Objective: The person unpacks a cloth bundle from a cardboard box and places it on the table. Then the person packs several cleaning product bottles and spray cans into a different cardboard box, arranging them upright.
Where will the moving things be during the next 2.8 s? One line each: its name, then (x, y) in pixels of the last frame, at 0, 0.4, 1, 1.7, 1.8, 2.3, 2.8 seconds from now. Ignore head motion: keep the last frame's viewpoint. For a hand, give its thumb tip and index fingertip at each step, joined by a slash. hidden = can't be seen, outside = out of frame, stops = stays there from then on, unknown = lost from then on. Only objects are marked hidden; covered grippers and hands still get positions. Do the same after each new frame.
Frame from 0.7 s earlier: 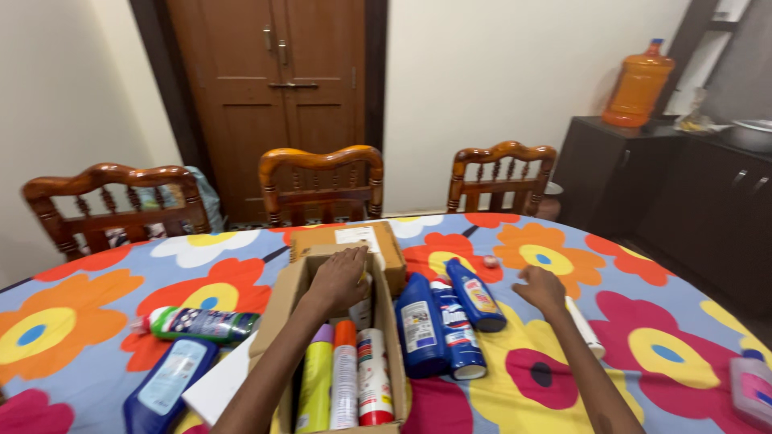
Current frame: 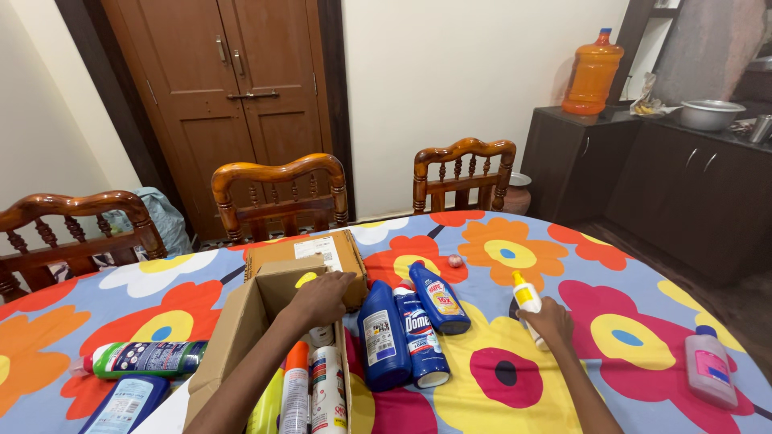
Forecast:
white bottle with yellow pump: (531, 309) (489, 262) (303, 276) (277, 299) (282, 296) (292, 308) (294, 310)
left hand: (334, 303)/(350, 272) (336, 291)/(342, 262) (257, 292)/(261, 275) (256, 310)/(263, 289) stops
right hand: (515, 313)/(537, 309) (497, 245)/(483, 246) (308, 267)/(322, 238) (285, 308)/(285, 279) (288, 307)/(291, 276) (299, 292)/(293, 266) (307, 295)/(297, 268)

